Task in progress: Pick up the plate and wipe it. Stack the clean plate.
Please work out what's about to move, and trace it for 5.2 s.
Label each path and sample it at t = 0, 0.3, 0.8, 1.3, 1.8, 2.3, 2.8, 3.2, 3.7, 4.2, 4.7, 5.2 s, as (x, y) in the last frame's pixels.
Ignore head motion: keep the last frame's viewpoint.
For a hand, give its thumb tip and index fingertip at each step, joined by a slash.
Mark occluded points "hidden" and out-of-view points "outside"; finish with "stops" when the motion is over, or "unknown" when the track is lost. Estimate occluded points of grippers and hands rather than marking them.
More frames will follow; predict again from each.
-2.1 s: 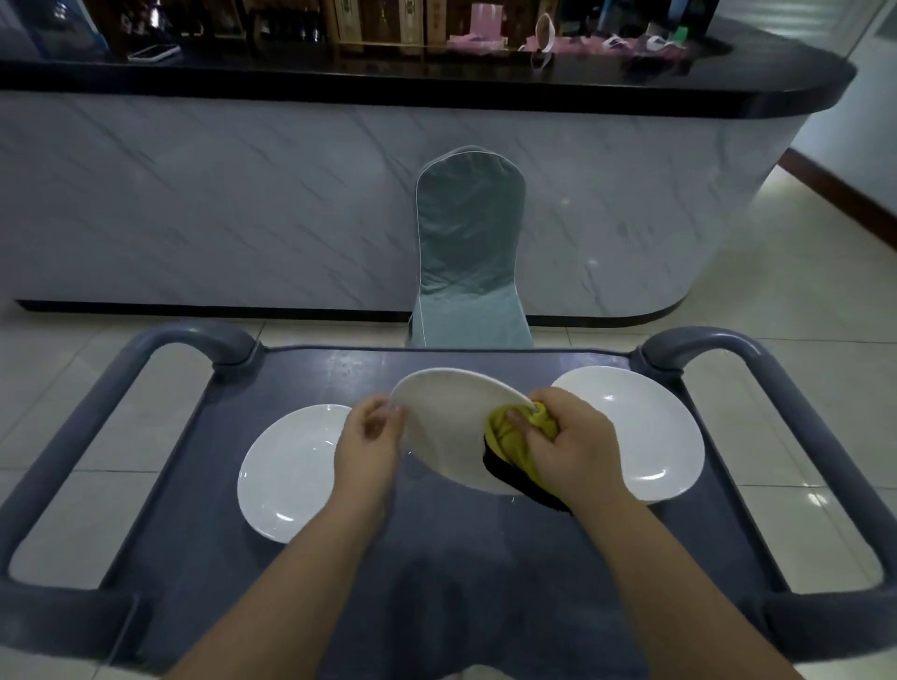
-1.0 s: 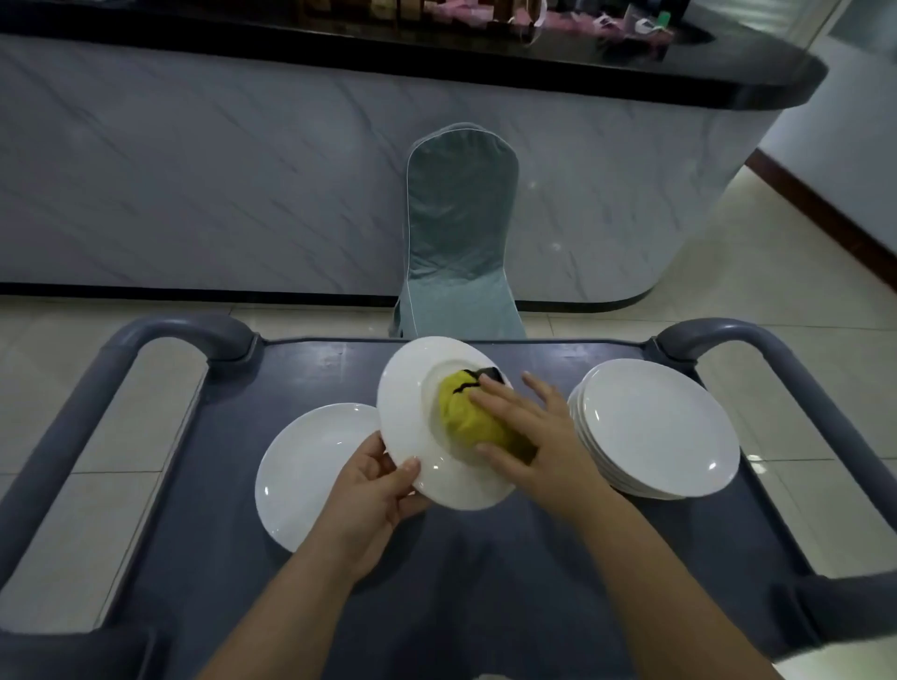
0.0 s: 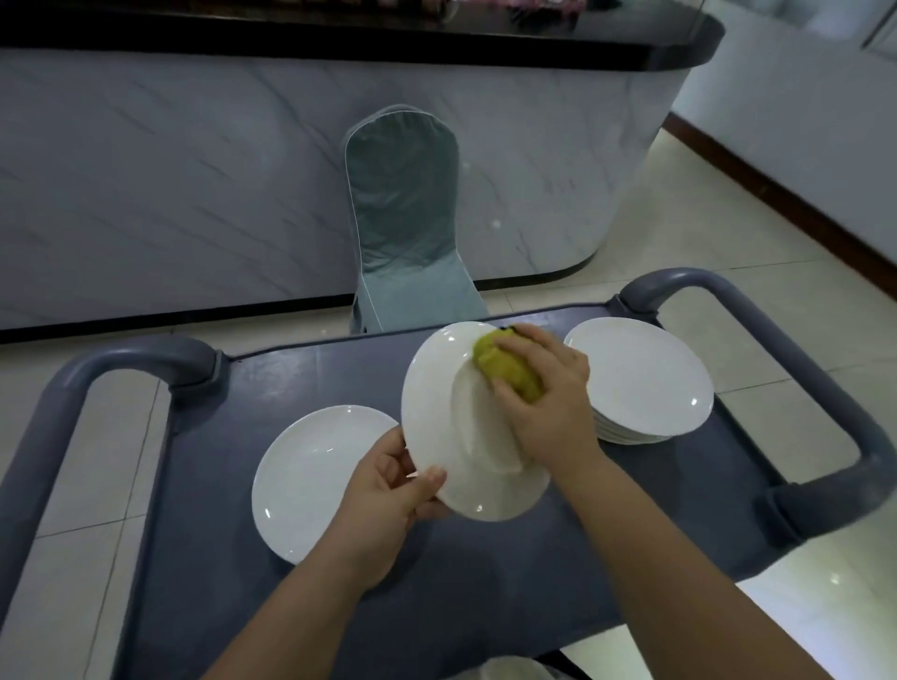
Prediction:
white plate: (474, 421) (458, 404) (444, 427) (421, 442) (423, 395) (469, 395) (554, 355) (693, 322) (637, 369) stops
white plate: (320, 477) (320, 477) (320, 477) (320, 477) (320, 477) (320, 477) (320, 477) (320, 477) (320, 477) (320, 477) (320, 477) (285, 520)
yellow and black cloth: (506, 363) (503, 423) (500, 416) (413, 368) (466, 459) (440, 363) (636, 424) (765, 475) (730, 492) (578, 452) (413, 498) (422, 492)
left hand: (449, 468)/(440, 427) (419, 454)/(421, 417) (404, 477)/(403, 440) (400, 485)/(392, 450) (391, 440)/(388, 413) (442, 438)/(435, 400) (508, 350)/(513, 342) (629, 336)/(661, 323) (571, 425)/(611, 415) (488, 429)/(485, 409) (294, 541)/(278, 586) (214, 570)/(218, 592)
right hand: (494, 375)/(491, 335) (497, 452)/(480, 413) (490, 437)/(481, 402) (411, 386)/(391, 358) (464, 497)/(442, 468) (436, 386)/(419, 358) (620, 443)/(620, 406) (738, 483)/(761, 446) (709, 499)/(721, 463) (576, 477)/(561, 444) (420, 524)/(394, 504) (426, 516)/(402, 493)

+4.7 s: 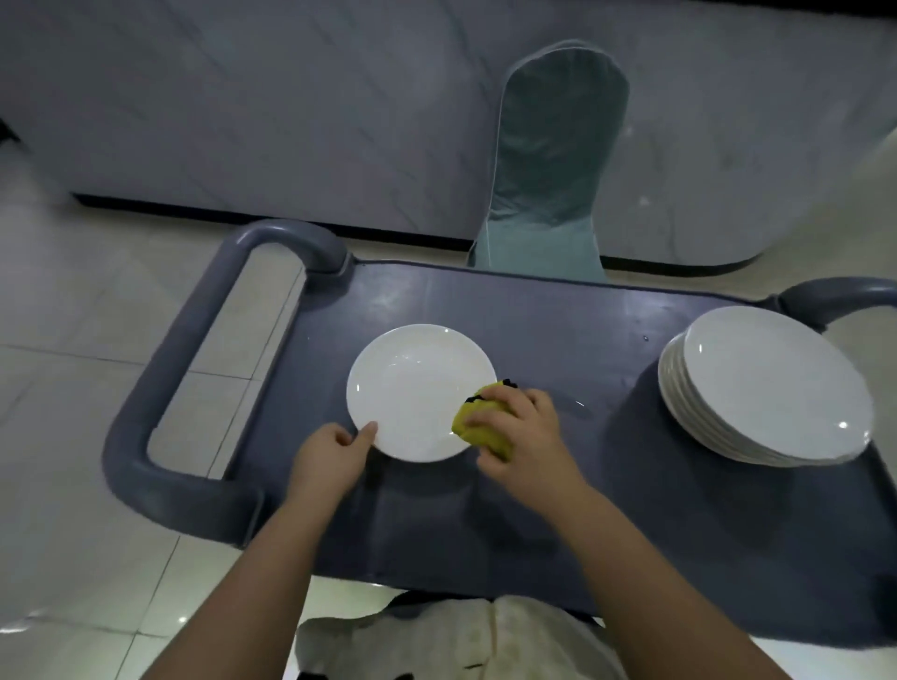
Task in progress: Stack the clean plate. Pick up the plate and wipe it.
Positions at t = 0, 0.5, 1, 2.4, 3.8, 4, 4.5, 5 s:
white plate: (422, 393) (368, 405) (368, 359) (511, 340) (550, 349) (551, 372) (563, 396) (557, 402)
yellow and black cloth: (484, 423) (493, 422) (481, 416) (487, 355) (527, 360) (596, 398) (602, 402) (635, 438)
left hand: (372, 425)/(351, 454) (308, 421)/(308, 439) (345, 306)/(326, 327) (483, 404)/(482, 340) (516, 417)/(522, 351) (512, 438)/(527, 368) (520, 458)/(545, 383) (507, 379)/(524, 354)
right hand: (483, 447)/(465, 423) (490, 444)/(474, 416) (477, 438)/(462, 409) (477, 391)/(469, 350) (516, 395)/(513, 360) (587, 422)/(583, 391) (591, 424)/(590, 394) (625, 459)/(621, 418)

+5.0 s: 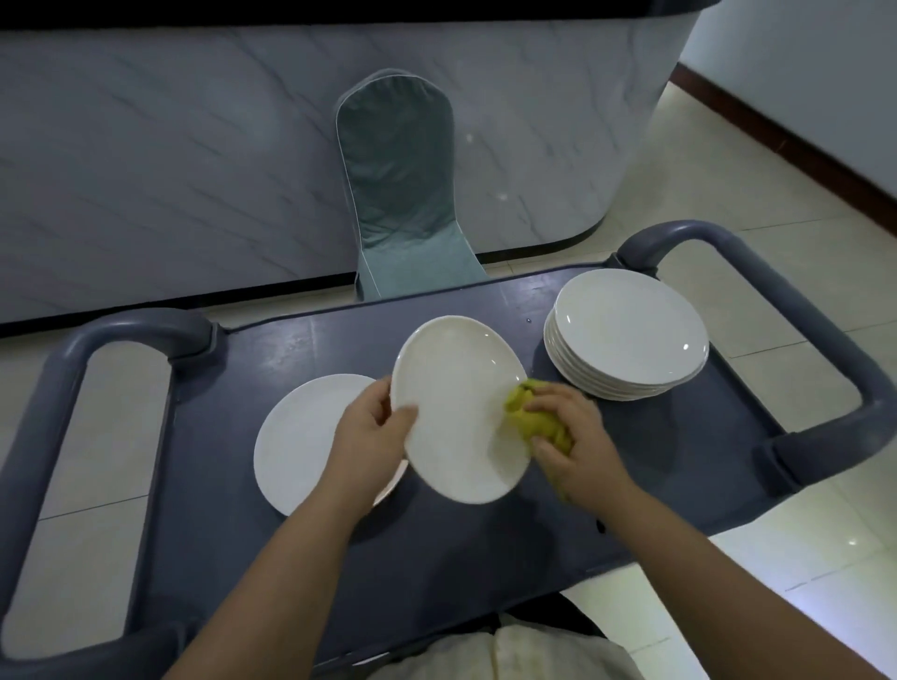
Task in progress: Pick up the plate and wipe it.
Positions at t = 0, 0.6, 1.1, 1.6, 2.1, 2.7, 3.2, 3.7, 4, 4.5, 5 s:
white plate: (461, 409) (474, 389) (518, 328) (586, 276) (603, 310) (601, 324) (589, 364) (655, 324) (659, 425) (638, 386) (633, 402)
yellow and black cloth: (538, 416) (516, 317) (581, 262) (656, 219) (648, 241) (658, 247) (689, 325) (773, 291) (744, 386) (753, 366) (713, 379)
left hand: (410, 404)/(418, 375) (489, 325)/(468, 321) (464, 285)/(458, 293) (548, 206)/(541, 214) (617, 234)/(589, 243) (627, 234)/(590, 251) (541, 331)/(486, 318) (572, 236)/(582, 252) (610, 385)/(574, 365) (518, 352)/(537, 356) (564, 422)/(578, 429)
right hand: (536, 438)/(521, 403) (493, 356)/(495, 280) (554, 275)/(569, 248) (616, 232)/(632, 205) (623, 249)/(626, 232) (625, 257)/(632, 241) (649, 316)/(661, 301) (719, 282)/(749, 257) (709, 381)/(719, 367) (705, 355)/(735, 331) (715, 373)/(702, 369)

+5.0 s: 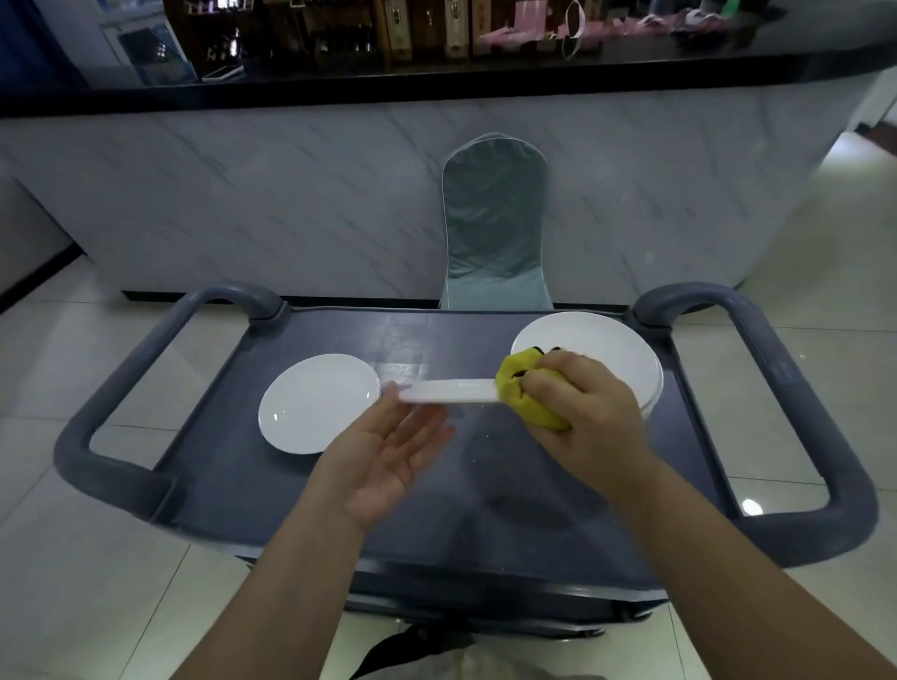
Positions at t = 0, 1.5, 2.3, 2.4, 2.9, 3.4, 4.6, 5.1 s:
white plate: (460, 391) (413, 362) (465, 430) (455, 461) (468, 446) (433, 363) (483, 384) (506, 353)
yellow and black cloth: (530, 388) (398, 401) (482, 314) (402, 380) (426, 353) (444, 416) (487, 311) (522, 328)
left hand: (398, 390)/(424, 406) (349, 402)/(355, 390) (416, 430)/(423, 413) (415, 430)/(421, 409) (414, 440)/(416, 423) (393, 395)/(397, 378) (435, 407)/(431, 393) (464, 386)/(461, 372)
right hand: (526, 382)/(528, 380) (394, 427)/(380, 409) (476, 331)/(473, 300) (401, 414)/(386, 389) (428, 370)/(406, 344) (447, 448)/(421, 430) (480, 326)/(475, 304) (514, 343)/(514, 316)

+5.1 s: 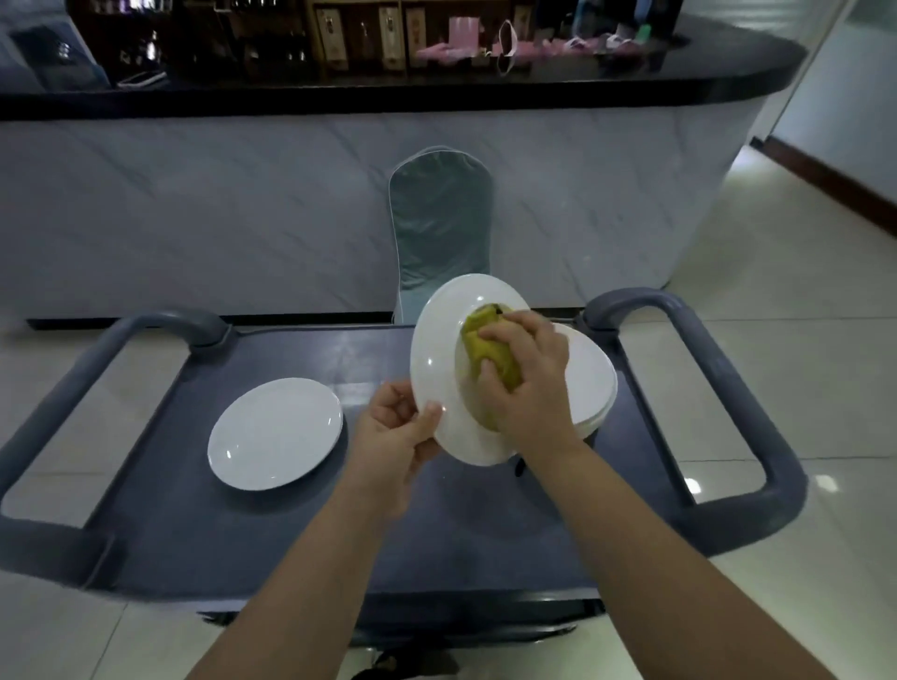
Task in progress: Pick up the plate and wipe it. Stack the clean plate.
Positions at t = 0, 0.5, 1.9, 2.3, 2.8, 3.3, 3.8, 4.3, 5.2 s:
white plate: (474, 369) (576, 290) (541, 370) stops
white plate: (275, 433) (275, 433) (275, 433) (268, 425) (210, 448) (190, 413) (281, 394) (327, 388) (337, 392)
yellow and black cloth: (489, 345) (638, 413) (362, 442) (347, 433) (336, 433) (334, 423) (269, 407) (322, 419) (332, 413)
left hand: (436, 406)/(432, 393) (529, 286)/(548, 268) (254, 497)/(245, 505) (257, 469)/(255, 486) (178, 482)/(182, 479) (160, 432)/(138, 414) (269, 447)/(263, 404) (314, 442)/(320, 395) (309, 443)/(328, 397)
right hand: (482, 360)/(481, 333) (624, 411)/(629, 385) (358, 446)/(344, 432) (344, 435)/(326, 423) (335, 438)/(315, 422) (331, 427)/(311, 411) (264, 432)/(259, 392) (321, 453)/(309, 416) (328, 449)/(320, 412)

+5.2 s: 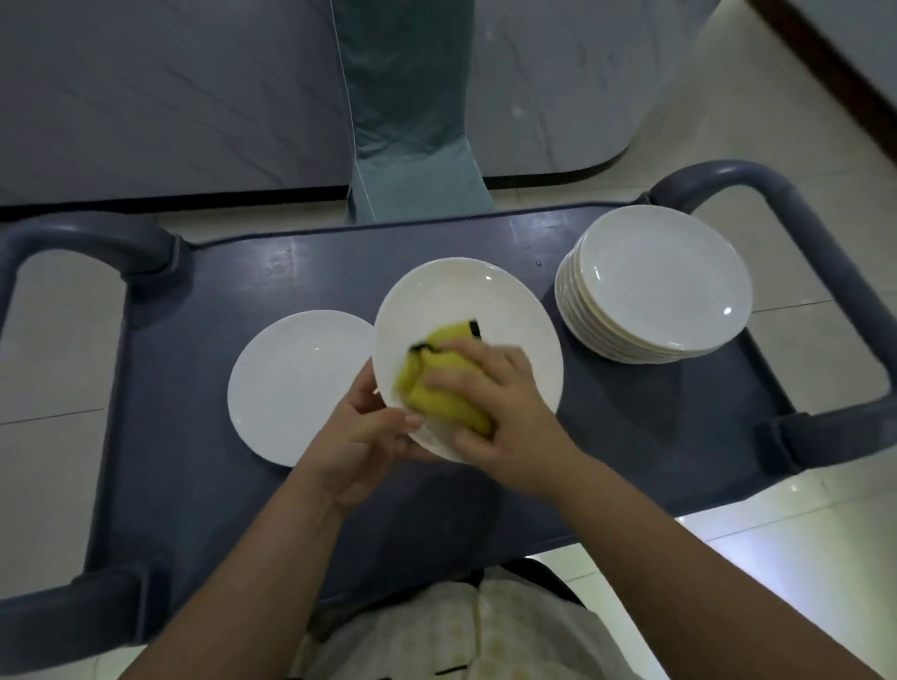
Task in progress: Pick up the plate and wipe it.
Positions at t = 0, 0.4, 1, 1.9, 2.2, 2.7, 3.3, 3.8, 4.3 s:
white plate: (468, 358) (488, 361) (462, 340) (467, 341) (464, 336) (416, 359) (427, 375) (467, 347) (475, 268)
yellow and black cloth: (442, 379) (451, 338) (524, 407) (483, 392) (485, 388) (556, 112) (490, 312) (529, 304) (586, 282)
left hand: (426, 427)/(425, 355) (444, 430)/(448, 359) (423, 425)/(426, 338) (436, 410)/(434, 340) (433, 403)/(432, 337) (396, 271)/(381, 285) (423, 296)/(396, 315) (413, 298)/(422, 293) (388, 158)/(406, 184)
right hand: (449, 428)/(426, 381) (452, 381)/(439, 333) (534, 444)/(510, 399) (477, 425)/(490, 368) (473, 423)/(489, 346) (587, 135)/(570, 62) (467, 344)/(484, 228) (494, 322)/(512, 277) (538, 284)/(583, 246)

